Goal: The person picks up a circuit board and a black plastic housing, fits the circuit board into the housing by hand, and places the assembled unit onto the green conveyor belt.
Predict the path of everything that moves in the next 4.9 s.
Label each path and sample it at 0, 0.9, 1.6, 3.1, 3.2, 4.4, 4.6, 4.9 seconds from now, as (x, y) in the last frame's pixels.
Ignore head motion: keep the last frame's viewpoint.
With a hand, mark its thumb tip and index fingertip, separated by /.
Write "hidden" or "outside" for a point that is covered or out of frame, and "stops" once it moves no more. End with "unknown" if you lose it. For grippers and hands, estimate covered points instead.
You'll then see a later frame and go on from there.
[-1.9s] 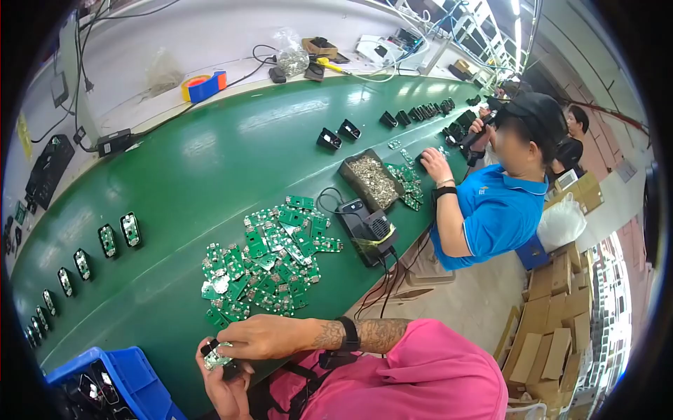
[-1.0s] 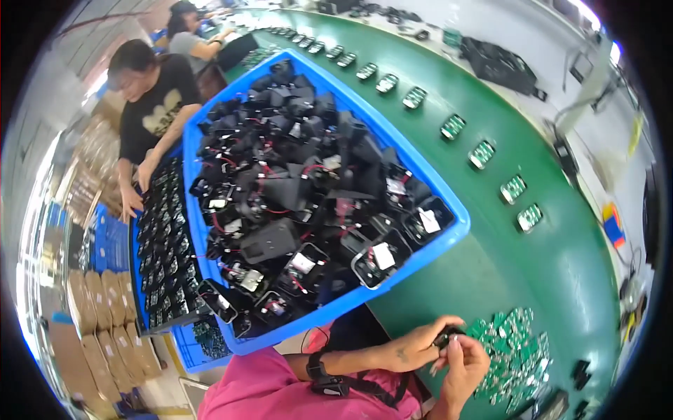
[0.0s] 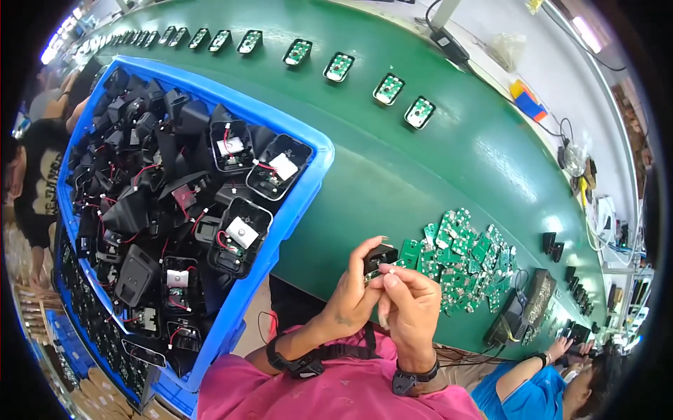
black plastic housing: (381, 258) (376, 260) (380, 268) (398, 259) (398, 254) (390, 270) (398, 268) (392, 258)
green circuit board: (375, 274) (374, 275) (375, 282) (391, 268) (388, 265) (391, 270) (400, 267) (394, 257)
left hand: (383, 278)/(376, 238) (370, 284)/(376, 233) (372, 291)/(383, 242) (395, 269)/(402, 243) (394, 266)/(400, 241) (378, 272)/(384, 246) (385, 273)/(394, 248) (378, 259)/(386, 232)
right hand: (396, 274)/(386, 268) (385, 290)/(387, 288) (389, 295)/(392, 295) (404, 272)/(405, 273) (403, 272)/(405, 272) (399, 276)/(401, 268) (403, 269)/(406, 246) (398, 260)/(408, 234)

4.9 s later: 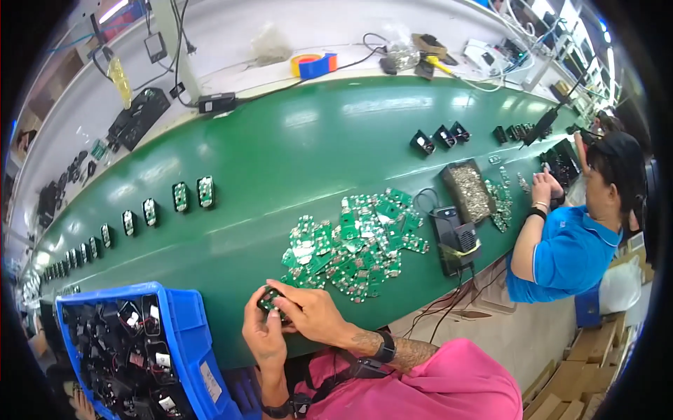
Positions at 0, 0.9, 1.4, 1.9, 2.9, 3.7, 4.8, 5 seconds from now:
black plastic housing: (273, 303) (230, 179) stops
green circuit board: (272, 302) (229, 178) stops
black plastic housing: (423, 143) (423, 143) (424, 148) (296, 334) (264, 326) (271, 326) (288, 319) (281, 318)
green circuit board: (290, 288) (290, 288) (290, 288) (290, 288) (312, 298) (316, 320) (295, 326) (300, 320)
left hand: (271, 310)/(260, 288) (275, 307)/(270, 297) (280, 307)/(273, 296) (332, 340)/(297, 311) (294, 329)/(275, 304) (303, 334)/(279, 306) (291, 330)/(279, 306) (297, 328)/(278, 303)
right hand: (279, 301)/(272, 278) (263, 192)/(261, 150) (429, 142)/(436, 135) (320, 337)/(315, 308) (307, 290)/(302, 300) (307, 309)/(308, 314) (296, 334)/(290, 333) (307, 325)/(305, 325)

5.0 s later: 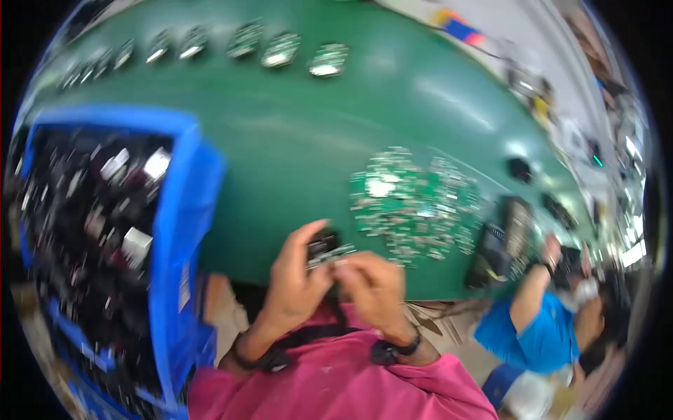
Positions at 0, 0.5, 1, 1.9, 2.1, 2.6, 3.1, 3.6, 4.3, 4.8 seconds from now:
black plastic housing: (323, 246) (317, 251) (318, 240) (319, 244) (320, 232) (298, 228) (277, 236) (268, 233) (281, 230) (263, 220)
green circuit board: (332, 255) (330, 267) (334, 251) (325, 274) (331, 252) (307, 235) (280, 254) (278, 248) (284, 230) (266, 219)
left hand: (324, 264)/(319, 223) (325, 273)/(334, 230) (329, 264)/(329, 222) (319, 265)/(324, 233) (323, 247)/(329, 219) (307, 244)/(300, 196) (289, 242)/(272, 204) (278, 260)/(270, 214) (287, 240)/(287, 211) (264, 221)/(281, 215)
right hand: (343, 266)/(338, 264) (350, 274)/(352, 273) (345, 263)/(344, 260) (331, 270)/(340, 271) (340, 256)/(351, 266) (321, 234)/(332, 240) (300, 252)/(317, 262) (295, 246)/(312, 256) (298, 228)/(292, 205) (314, 211)/(299, 198)

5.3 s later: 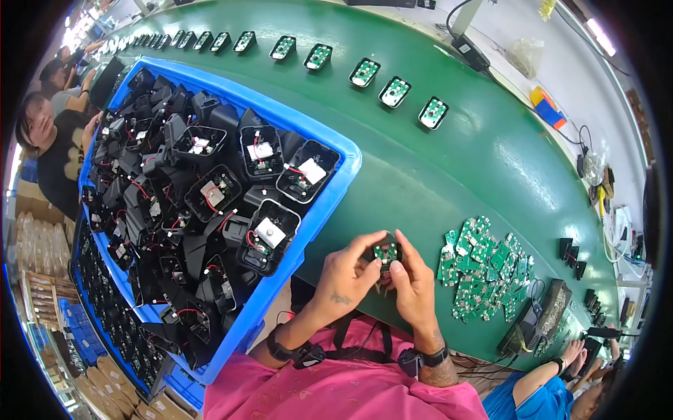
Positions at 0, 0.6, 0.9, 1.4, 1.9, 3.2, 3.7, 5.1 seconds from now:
black plastic housing: (385, 255) (402, 283) (373, 246) (382, 245) (400, 276) (449, 124) stops
green circuit board: (385, 256) (373, 252) (367, 249) (376, 243) (399, 276) (449, 124) stops
black plastic housing: (565, 248) (565, 248) (565, 248) (565, 248) (565, 248) (561, 247) (485, 248) (414, 260)
left hand: (376, 263)/(381, 235) (389, 293)/(401, 276) (365, 249)/(380, 246) (366, 244)/(389, 247) (394, 273)/(398, 255) (392, 264)/(396, 253) (414, 301)/(417, 253) (429, 281)/(414, 238)
right hand: (394, 266)/(397, 235) (404, 279)/(410, 252) (409, 290)/(418, 255) outside (395, 307)/(400, 252) (562, 241)/(566, 233) (479, 267)/(492, 229) (458, 295)/(448, 270)

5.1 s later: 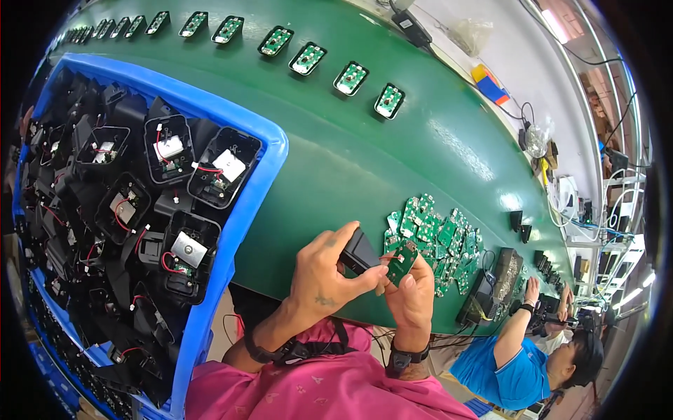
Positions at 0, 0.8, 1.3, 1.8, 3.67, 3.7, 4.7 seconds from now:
black plastic housing: (360, 253) (363, 251) (361, 253) (361, 265) (330, 269) (329, 269) (342, 261)
green circuit board: (402, 262) (368, 261) (367, 263) (359, 277) (329, 303) (330, 304) (342, 264)
left hand: (377, 268)/(354, 224) (357, 268)/(360, 232) (356, 270)/(356, 232) (350, 286)/(361, 245) (340, 258)/(341, 224) (339, 256)/(340, 223) (321, 262)/(320, 230)
right hand: (412, 282)/(395, 254) (373, 273)/(377, 257) (374, 272)/(373, 270) (368, 285)/(370, 285) (350, 256)/(347, 261) (350, 257)/(349, 260) (341, 258)/(348, 262)

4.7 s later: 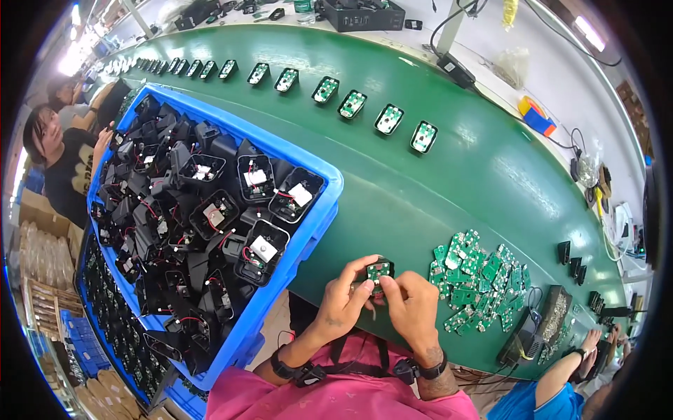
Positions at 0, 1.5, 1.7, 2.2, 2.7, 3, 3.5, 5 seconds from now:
black plastic housing: (379, 274) (421, 205) (443, 150) (437, 145) stops
green circuit board: (379, 276) (420, 205) (443, 149) (437, 145) stops
black plastic housing: (564, 252) (564, 252) (564, 252) (564, 252) (558, 238) (415, 308) (380, 318) (373, 293)
left hand: (370, 284)/(373, 257) (377, 267)/(376, 246) (375, 269)/(378, 253) (373, 266)/(378, 253) (380, 275)/(382, 259) (407, 328)/(403, 287) (383, 340)/(387, 292) (368, 286)/(387, 269)
right hand: (388, 282)/(394, 286) (414, 226)/(430, 181) (434, 168)/(449, 136) (536, 206)/(549, 188) (551, 242)/(558, 238) (424, 323)/(431, 284) (394, 336)/(404, 322) (441, 293)/(465, 276)

